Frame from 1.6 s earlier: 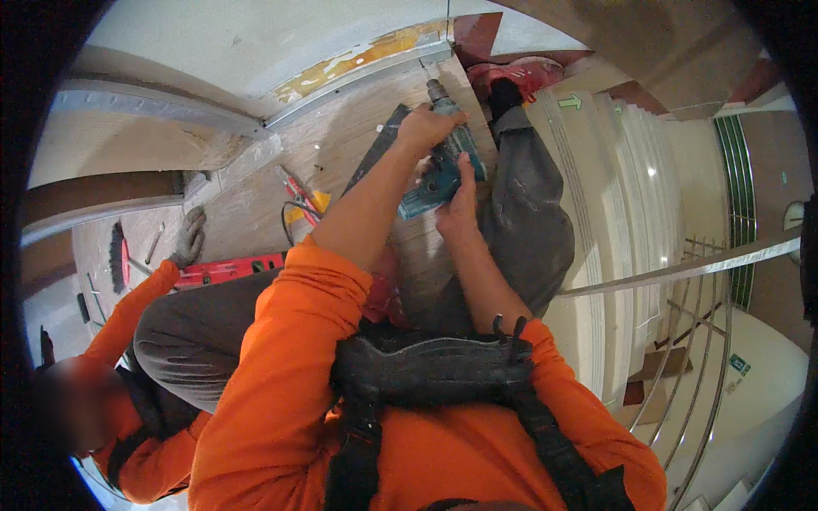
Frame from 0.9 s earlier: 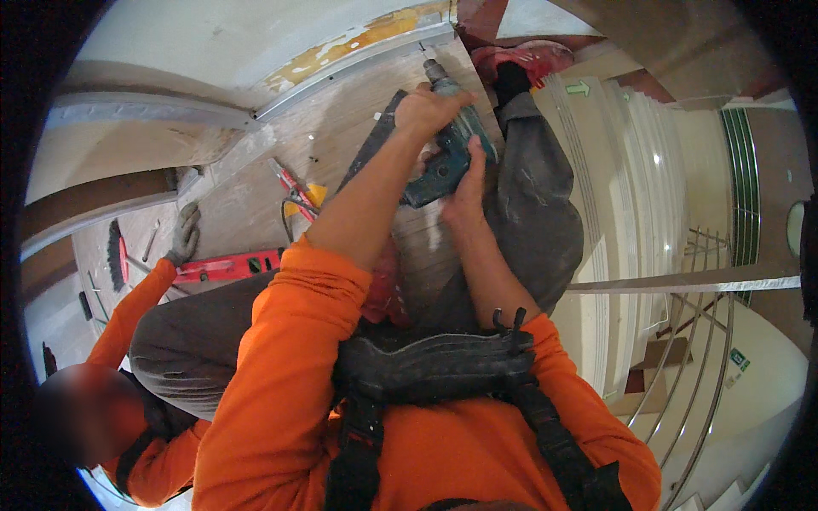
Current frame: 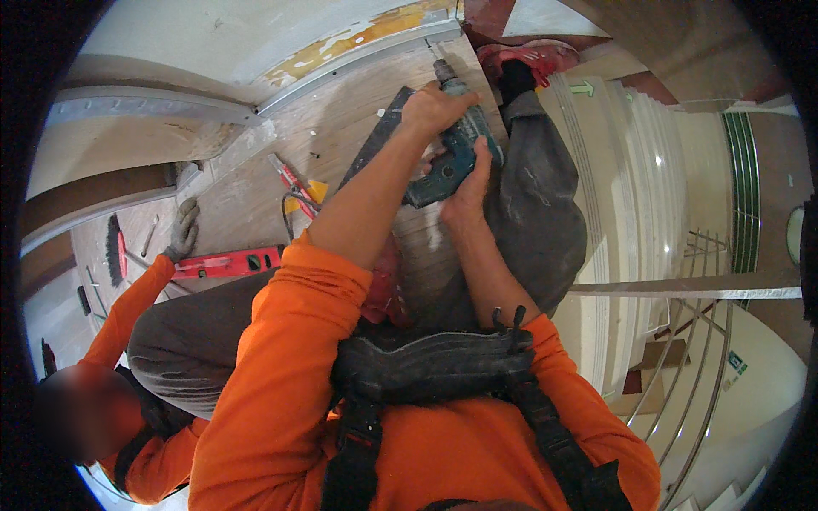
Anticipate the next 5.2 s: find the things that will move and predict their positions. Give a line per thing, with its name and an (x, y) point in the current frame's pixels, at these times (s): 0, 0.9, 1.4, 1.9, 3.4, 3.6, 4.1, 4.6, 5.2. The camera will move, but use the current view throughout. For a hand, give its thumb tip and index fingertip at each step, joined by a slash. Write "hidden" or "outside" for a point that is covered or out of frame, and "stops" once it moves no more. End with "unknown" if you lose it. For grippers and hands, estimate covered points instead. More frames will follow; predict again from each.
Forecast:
teal electric drill: (464, 141) (459, 139) (459, 138) (457, 137) (453, 135) (437, 138) (380, 151) (376, 148) (356, 156)
left hand: (482, 99)/(434, 94) (479, 96)/(433, 95) (480, 96)/(435, 95) (476, 95)/(436, 100) (366, 84)/(362, 48) (375, 81)/(365, 73) (375, 107)/(361, 126) (369, 106)/(355, 122) (365, 115)/(336, 128)
right hand: (483, 139)/(451, 138) (478, 135)/(448, 130) (480, 136)/(449, 129) (479, 132)/(449, 130) (485, 139)/(450, 140) (460, 143)/(425, 147) (397, 151)/(366, 157) (394, 151)/(361, 160) (378, 160)/(340, 169)

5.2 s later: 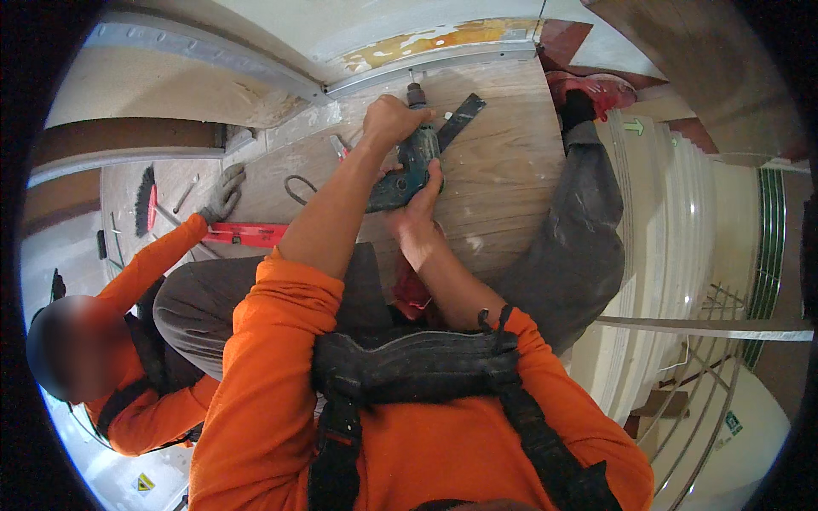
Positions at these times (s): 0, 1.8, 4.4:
teal electric drill: (417, 153) (378, 184) (378, 184)
right hand: (439, 161)/(402, 162) (563, 375)/(570, 367) (611, 393)/(602, 380)

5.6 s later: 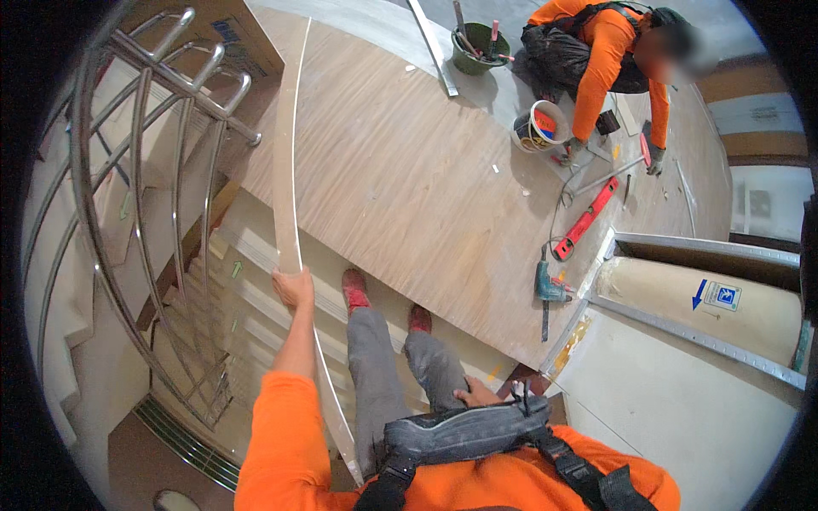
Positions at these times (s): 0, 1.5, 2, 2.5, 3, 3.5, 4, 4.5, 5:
long thin board strip: (289, 255) (270, 112) hidden hidden hidden outside hidden hidden hidden
left hand: (300, 268)/(277, 268) (315, 212)/(313, 216) (421, 38)/(415, 42) unknown
right hand: (453, 391)/(462, 373) (443, 262)/(471, 244) (527, 226)/(530, 233) (551, 277)/(541, 289) (432, 279)/(421, 291) (520, 180)/(516, 198) (557, 150)/(554, 163) (517, 104)/(522, 108) (433, 94)/(437, 92)

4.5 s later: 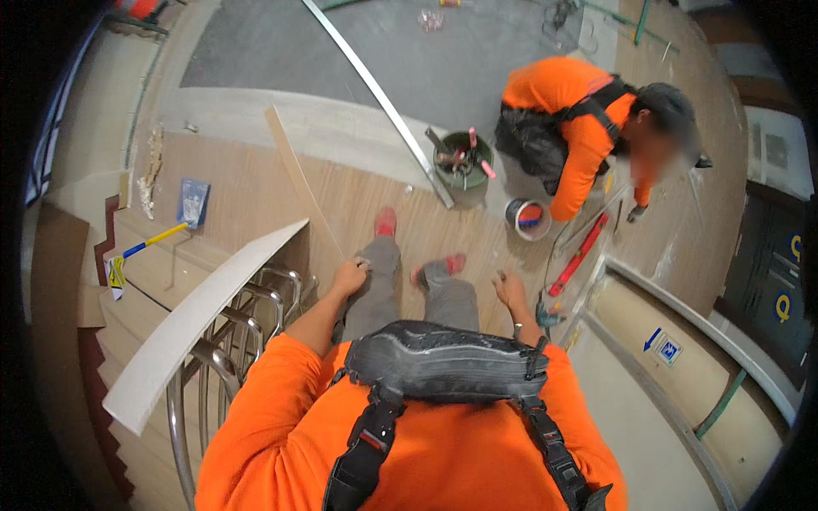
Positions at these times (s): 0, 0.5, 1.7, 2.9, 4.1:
long thin board strip: (330, 236) (503, 497) stops
long silver metal stud: (345, 51) (345, 51) (325, 30) (302, 34) (657, 241)
left hand: (365, 267)/(363, 265) (380, 269)/(379, 264) (391, 172)/(397, 177) (305, 41)/(344, 50) unknown
right hand: (492, 280)/(499, 270) (436, 202)/(438, 195) (478, 259)/(489, 250) (504, 354)/(521, 349) (591, 405)/(596, 411)

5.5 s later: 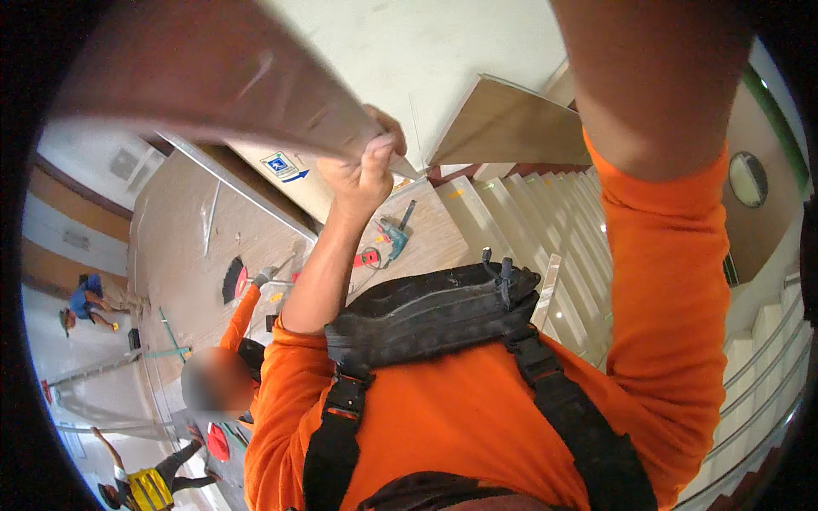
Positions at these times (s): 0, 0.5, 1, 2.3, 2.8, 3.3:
long silver metal stud: (230, 77) (385, 56) (608, 61) (319, 58) (248, 40) outside
left hand: (382, 134)/(385, 129) (399, 117)/(392, 98) (505, 160)/(507, 149) (375, 81)/(374, 82) (340, 84)/(339, 85) (366, 59)/(365, 58)

